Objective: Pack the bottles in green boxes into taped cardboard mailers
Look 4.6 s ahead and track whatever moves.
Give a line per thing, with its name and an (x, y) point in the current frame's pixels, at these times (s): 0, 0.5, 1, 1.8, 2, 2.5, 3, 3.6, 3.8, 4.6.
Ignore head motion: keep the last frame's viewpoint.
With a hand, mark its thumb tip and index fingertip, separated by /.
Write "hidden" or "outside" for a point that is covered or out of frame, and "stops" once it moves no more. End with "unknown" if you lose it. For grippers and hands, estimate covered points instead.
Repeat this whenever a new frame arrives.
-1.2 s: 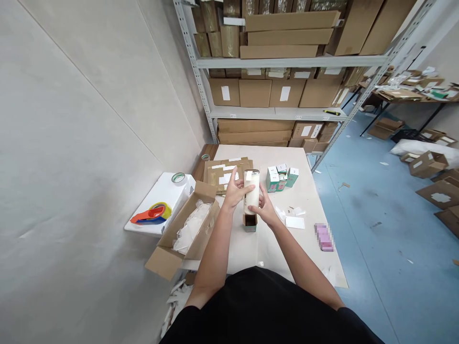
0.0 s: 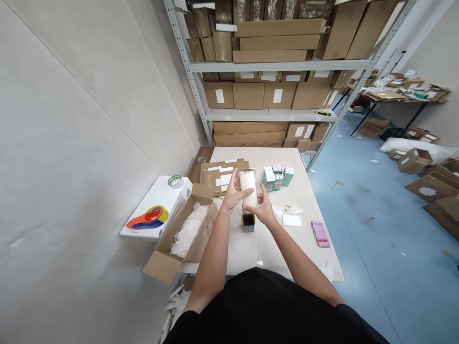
cream bottle: (249, 191) (249, 196) (246, 210) (248, 218) (249, 219) (248, 219) hidden hidden hidden hidden
small green and white box: (248, 223) (248, 223) (248, 223) (249, 221) (249, 221) (247, 222) (248, 223) (249, 222) (247, 220) (234, 210)
left hand: (252, 188)/(235, 168) (251, 191)/(240, 173) (248, 201)/(245, 192) (250, 222)/(250, 215) (253, 226)/(251, 219) (247, 221)/(244, 214) (246, 226)/(249, 218) (245, 229)/(250, 221) (243, 226)/(248, 215) (218, 210)/(215, 198)
right hand: (244, 207)/(261, 183) (245, 210)/(257, 187) (250, 223)/(254, 204) (254, 220)/(256, 225) (255, 222)/(257, 225) (254, 223)/(252, 219) (253, 225)/(253, 219) (255, 231)/(251, 225) (252, 229)/(249, 219) (234, 215)/(231, 210)

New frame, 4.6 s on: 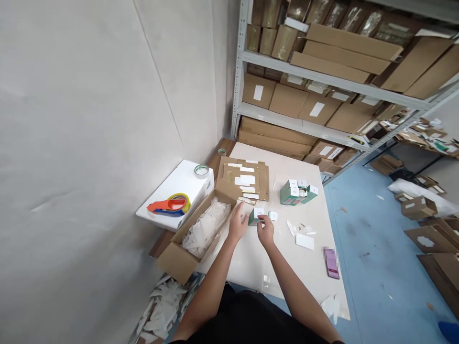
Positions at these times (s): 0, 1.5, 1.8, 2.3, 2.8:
orange and blue tape dispenser: (170, 205) (274, 221) (302, 251) (317, 283) (321, 289)
left hand: (246, 215)/(244, 201) (242, 211)/(239, 203) (284, 219)/(279, 209) (304, 230)/(299, 220) (294, 223)/(290, 215)
right hand: (258, 224)/(255, 217) (273, 233)/(273, 231) (300, 261)/(299, 258) (314, 282)/(313, 280) (306, 240)/(305, 227)

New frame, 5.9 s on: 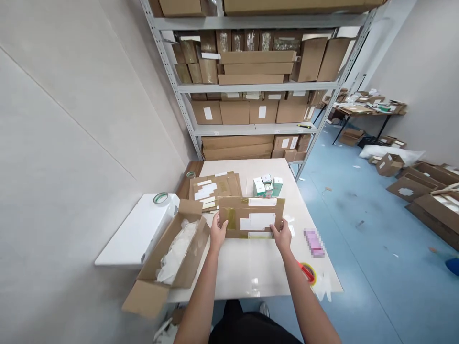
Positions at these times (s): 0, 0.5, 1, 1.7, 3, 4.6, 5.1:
small brown cardboard mailer: (250, 218) (250, 250) (256, 252) (259, 248) (260, 253) (265, 255) (256, 254)
left hand: (227, 220)/(221, 212) (235, 253)/(223, 240) unknown
right hand: (272, 224)/(279, 219) (271, 259)/(274, 245) (273, 258)/(277, 250) (276, 264)/(276, 252) (273, 255)/(278, 247) (274, 255)/(278, 248) (272, 253)/(275, 241)

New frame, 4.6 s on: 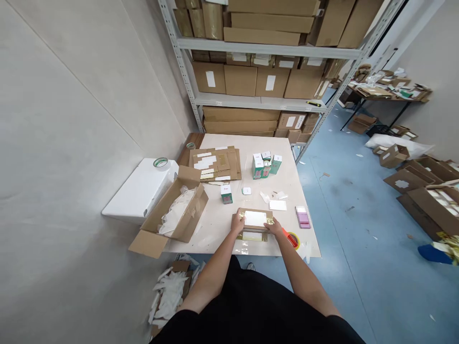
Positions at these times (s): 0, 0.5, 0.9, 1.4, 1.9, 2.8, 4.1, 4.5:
orange and blue tape dispenser: (292, 240) (292, 240) (286, 233) (295, 232) (264, 213) (260, 217) (249, 216) (253, 215)
left hand: (243, 218)/(238, 209) (235, 215)/(231, 209) (239, 214)/(232, 206) (238, 214)/(233, 209) (240, 216)/(235, 211) (249, 222)/(255, 211) (234, 206)/(232, 211) (235, 208)/(233, 213)
right hand: (263, 224)/(266, 219) (260, 222)/(265, 213) (289, 231)/(289, 230) (288, 238)/(288, 235) (263, 222)/(262, 220) (257, 226)/(256, 219) (253, 221)/(250, 212) (257, 217)/(256, 212)

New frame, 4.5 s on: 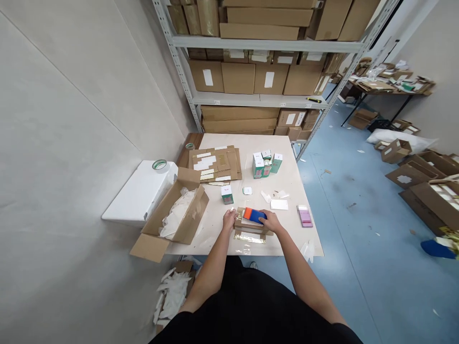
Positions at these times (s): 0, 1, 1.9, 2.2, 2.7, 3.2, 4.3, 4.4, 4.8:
orange and blue tape dispenser: (255, 216) (247, 215) (252, 215) (262, 218) (262, 218) (281, 221) (276, 229) (277, 228) (294, 233)
left hand: (237, 208)/(235, 213) (236, 217)/(235, 219) (241, 225)/(241, 210) (240, 226)/(242, 209) (243, 214)/(236, 210) stops
right hand: (260, 217)/(258, 212) (248, 215)/(253, 214) (251, 216)/(257, 213) (262, 218)/(268, 216) (262, 218)/(268, 216) (281, 221)/(287, 220) (277, 227)/(281, 228) (279, 227)/(283, 230) (285, 225)/(284, 224)

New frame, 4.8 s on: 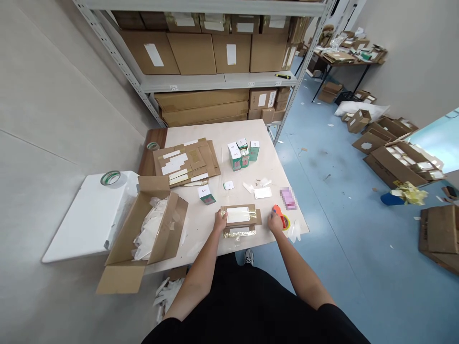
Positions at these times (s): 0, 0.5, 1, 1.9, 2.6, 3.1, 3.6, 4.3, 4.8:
small brown cardboard mailer: (240, 220) (238, 220) (240, 209) (240, 205) (241, 209) (241, 209) (242, 209) (217, 226) (178, 254)
left hand: (226, 212)/(223, 209) (227, 212)/(223, 209) (219, 208)/(219, 205) (231, 219)/(213, 208) (228, 211)/(228, 212) (231, 222)/(228, 213) (235, 221)/(233, 222) (210, 249)/(211, 249) (185, 278)/(186, 277)
right hand: (271, 214)/(271, 213) (249, 211)/(252, 212) (259, 204)/(259, 203) (261, 206)/(263, 206) (258, 207)/(260, 202) (255, 215)/(258, 205) (252, 219)/(259, 207) (232, 216)/(236, 202) (169, 233)/(163, 222)

